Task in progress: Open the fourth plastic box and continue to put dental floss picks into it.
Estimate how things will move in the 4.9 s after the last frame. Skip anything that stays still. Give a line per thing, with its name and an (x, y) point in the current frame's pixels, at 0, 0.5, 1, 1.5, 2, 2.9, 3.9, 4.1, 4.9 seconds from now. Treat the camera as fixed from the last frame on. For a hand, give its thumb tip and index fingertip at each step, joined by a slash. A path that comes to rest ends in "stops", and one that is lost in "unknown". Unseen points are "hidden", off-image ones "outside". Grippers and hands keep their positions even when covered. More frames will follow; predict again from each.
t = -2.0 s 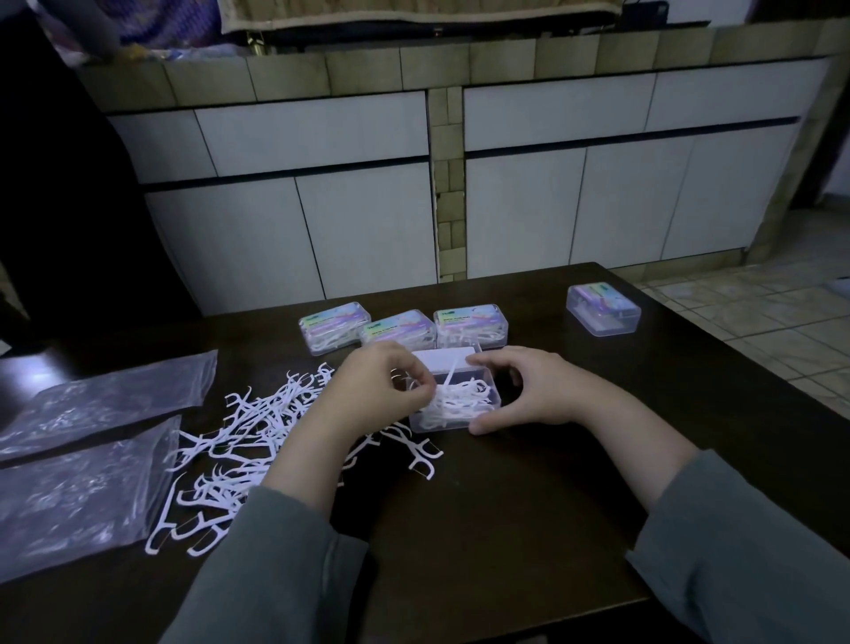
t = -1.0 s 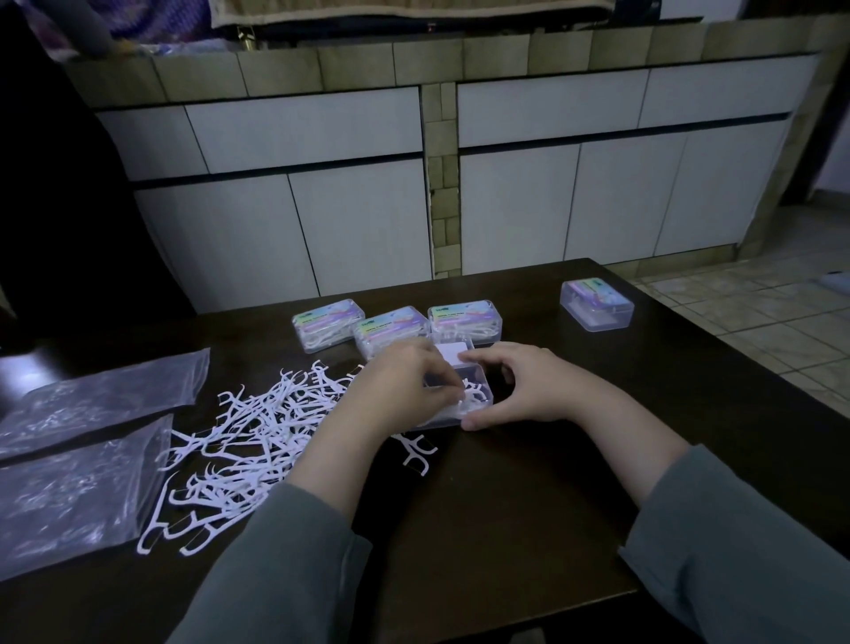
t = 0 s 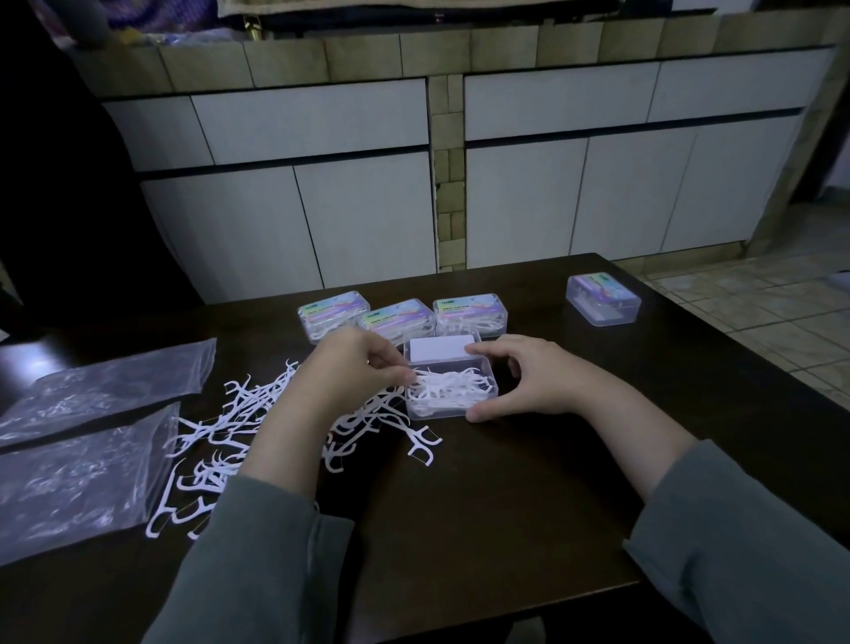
bunch of white floss picks: hidden hidden hidden hidden hidden hidden (298, 411) (294, 400) (314, 329)
bunch of white floss picks: hidden hidden hidden hidden hidden hidden (336, 403) (337, 390) (400, 302)
left hand: (420, 373)/(412, 371) (440, 382)/(437, 376) (439, 378)/(442, 378) (492, 393)/(500, 384) (463, 383)/(464, 370) (390, 358)/(396, 353) (300, 417)/(298, 406) (292, 399)/(291, 399) (298, 339)/(300, 350)
right hand: (463, 412)/(464, 342) (463, 413)/(463, 343) (463, 413)/(464, 344) (467, 413)/(460, 345) (466, 410)/(465, 343) (402, 411)/(402, 365) (330, 398)/(331, 387) (342, 390)/(348, 384) (406, 305)/(397, 309)

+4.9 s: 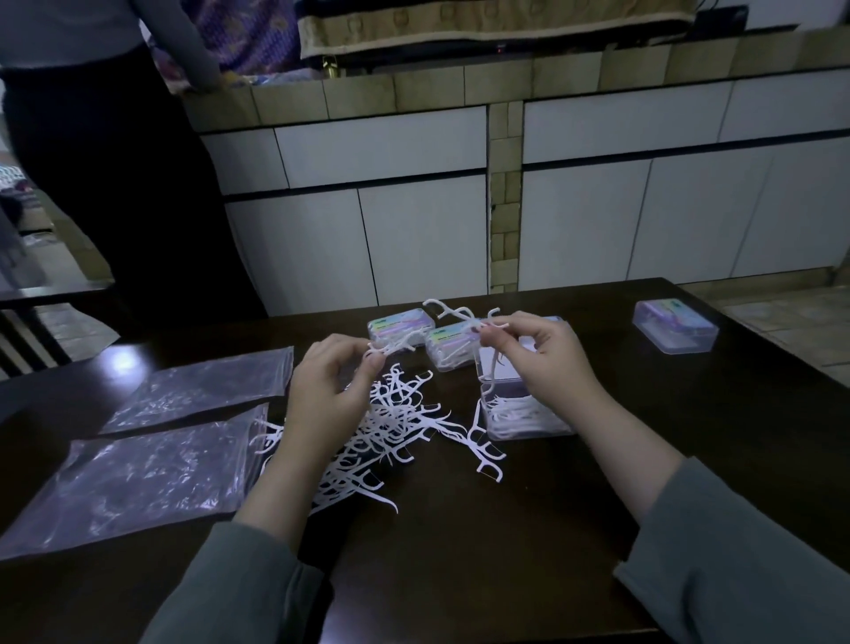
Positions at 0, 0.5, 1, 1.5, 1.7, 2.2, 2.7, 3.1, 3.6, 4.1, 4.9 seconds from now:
open clear plastic floss box: (522, 405) (522, 405) (522, 405) (522, 405) (554, 407) (541, 405) (537, 402) (540, 403) (544, 406) (532, 405) (543, 407)
bunch of white floss picks: (394, 344) (460, 304) (483, 314) (521, 315) (549, 349) (527, 395) (527, 394) hidden hidden hidden hidden
bunch of white floss picks: (475, 323) (507, 347) (529, 398) (527, 406) hidden hidden hidden hidden hidden hidden hidden
left hand: (379, 353)/(382, 362) (447, 312)/(448, 324) (468, 324)/(470, 337) (508, 325)/(507, 336) (538, 348)/(533, 355) (520, 395)/(512, 358) (510, 406)/(502, 397) (533, 395)/(537, 378) (552, 403)/(555, 399) (499, 384)/(495, 381) (541, 362)/(526, 340)
right hand: (481, 326)/(472, 329) (507, 353)/(501, 357) (535, 398)/(534, 387) (533, 384)/(533, 378) (546, 426)/(538, 362) (536, 430)/(538, 368) stops

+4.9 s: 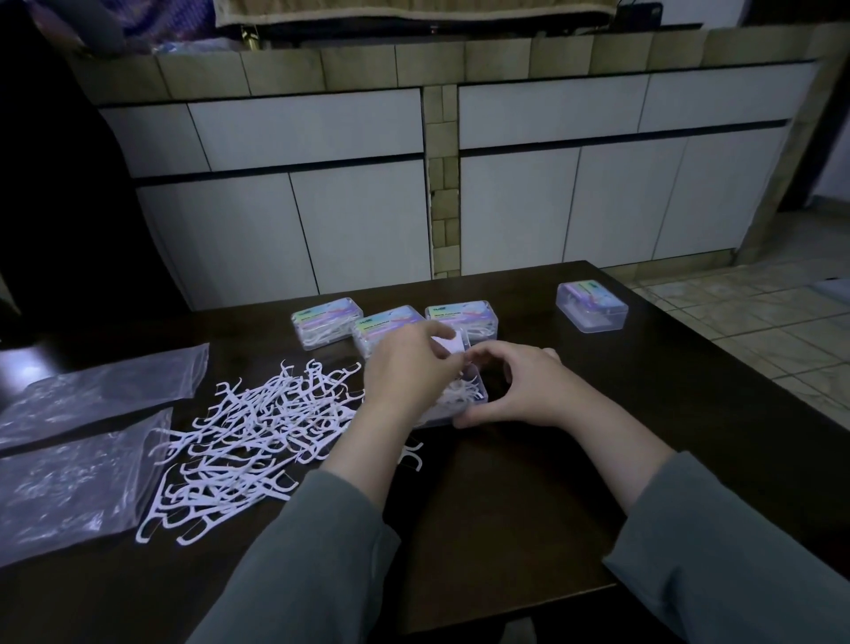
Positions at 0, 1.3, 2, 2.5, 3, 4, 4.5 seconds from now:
open clear plastic floss box: (452, 392) (439, 391) (441, 388) (425, 388) stops
bunch of white floss picks: hidden hidden hidden hidden hidden (279, 402) (284, 375)
left hand: (463, 346)/(449, 325) (417, 377)/(414, 362) (430, 393)/(424, 392) (344, 369)/(342, 370) (257, 397)/(215, 401) (272, 418)/(269, 406) (281, 390)/(256, 413)
right hand: (452, 413)/(457, 354) (449, 414)/(459, 353) (451, 409)/(462, 349) (360, 401)/(365, 367) (286, 377)/(339, 364) (300, 402)/(321, 393) (319, 394)/(324, 376)

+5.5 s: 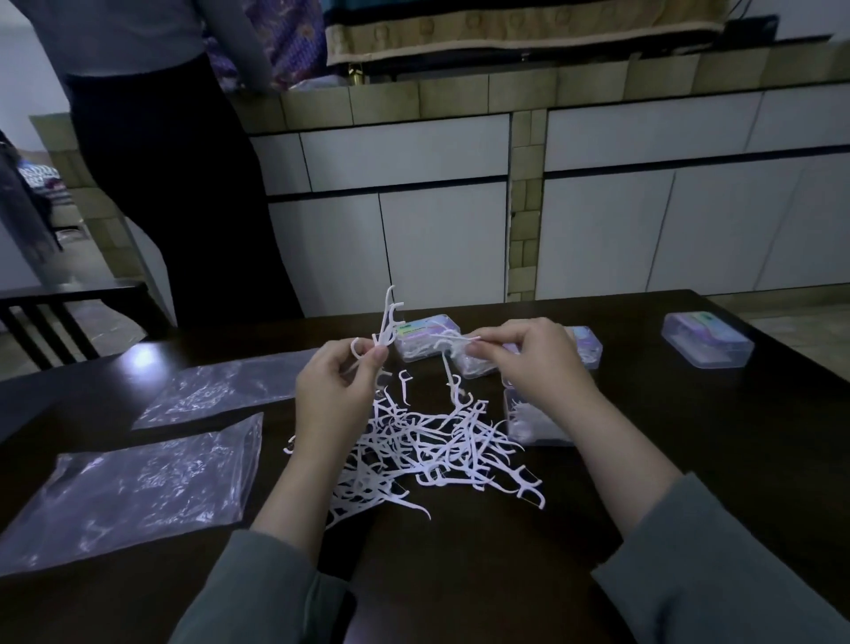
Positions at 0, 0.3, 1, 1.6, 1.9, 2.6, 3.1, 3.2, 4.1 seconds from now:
open clear plastic floss box: (534, 417) (534, 417) (534, 417) (566, 412) (571, 413) (564, 414) (564, 415) (565, 415) (569, 404)
bunch of white floss picks: (385, 323) (470, 306) (541, 352) (547, 403) hidden hidden hidden hidden hidden
bunch of white floss picks: (452, 340) (544, 345) (549, 411) hidden hidden hidden hidden hidden hidden
left hand: (380, 347)/(382, 353) (464, 326)/(464, 330) (533, 365)/(527, 375) (521, 388)/(531, 379) (571, 384)/(570, 369) (543, 380)/(546, 371) (533, 385)/(530, 385) (552, 386)/(549, 387) (498, 387)/(507, 381)
right hand: (460, 339)/(461, 333) (567, 347)/(561, 337) (571, 395)/(569, 368) (565, 435)/(565, 384) (567, 437)/(562, 385) (569, 439)/(565, 384) (568, 439)/(563, 383) (568, 439)/(564, 384) (539, 434)/(543, 375)

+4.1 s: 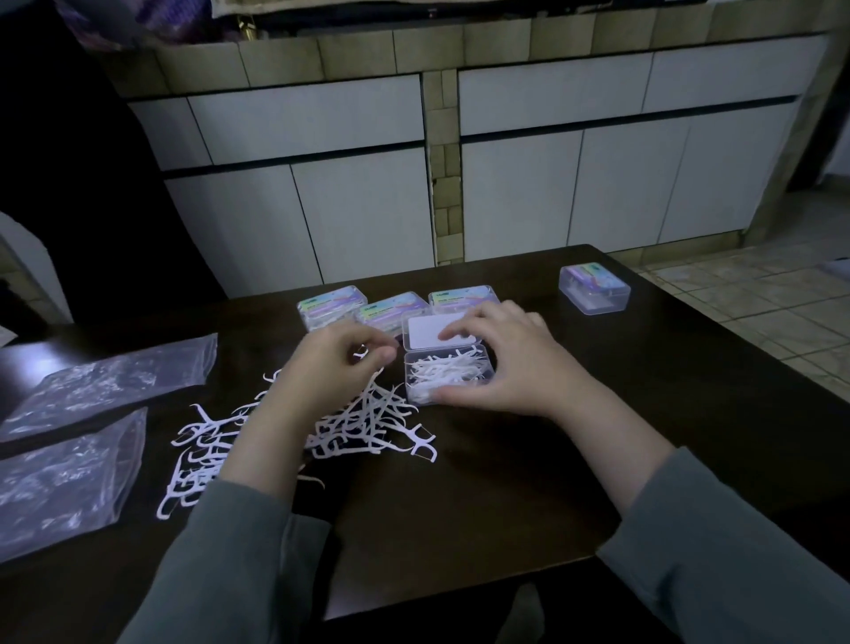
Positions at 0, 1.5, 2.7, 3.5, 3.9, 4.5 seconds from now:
bunch of white floss picks: hidden (323, 375) (417, 293) (445, 360) (447, 361) hidden
bunch of white floss picks: hidden (367, 371) (440, 366) hidden hidden hidden
left hand: (394, 351)/(403, 344) (316, 381)/(314, 378) (411, 294)/(414, 289) (421, 353)/(421, 344) (413, 357)/(415, 355) (443, 335)/(442, 333)
right hand: (427, 391)/(435, 334) (378, 359)/(376, 356) (441, 338)/(446, 314) (463, 391)/(457, 338) stops

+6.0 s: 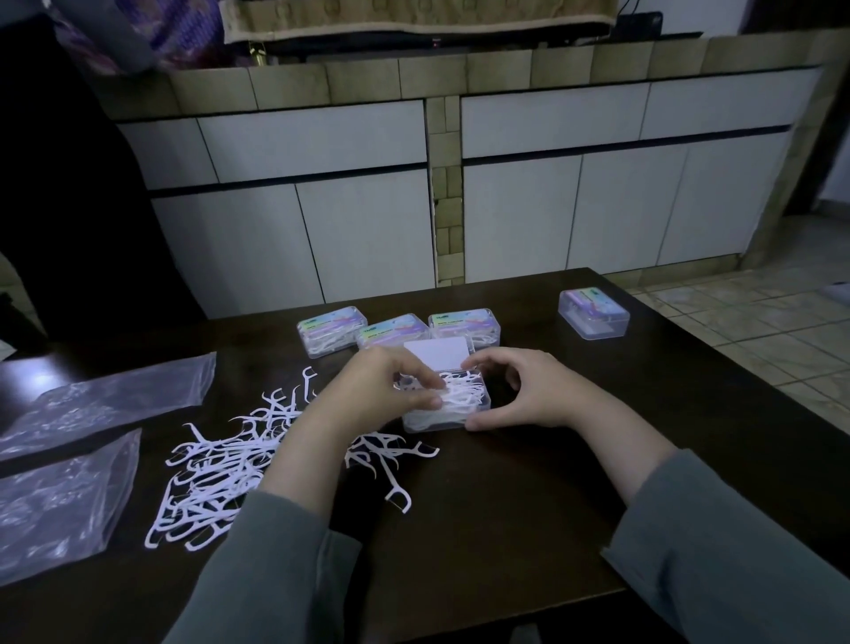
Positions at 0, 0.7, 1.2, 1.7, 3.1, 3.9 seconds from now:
bunch of white floss picks: hidden (367, 445) (362, 444) (370, 434) (437, 379) (470, 387)
left hand: (447, 401)/(450, 384) (325, 430)/(363, 399) (345, 448)/(356, 435) (348, 424)/(347, 425) (428, 358)/(431, 354) (462, 379)/(465, 381)
right hand: (464, 424)/(457, 365) (359, 469)/(395, 421) (391, 442)/(394, 420) (417, 431)/(416, 421) (440, 373)/(448, 347) (459, 420)/(454, 367)

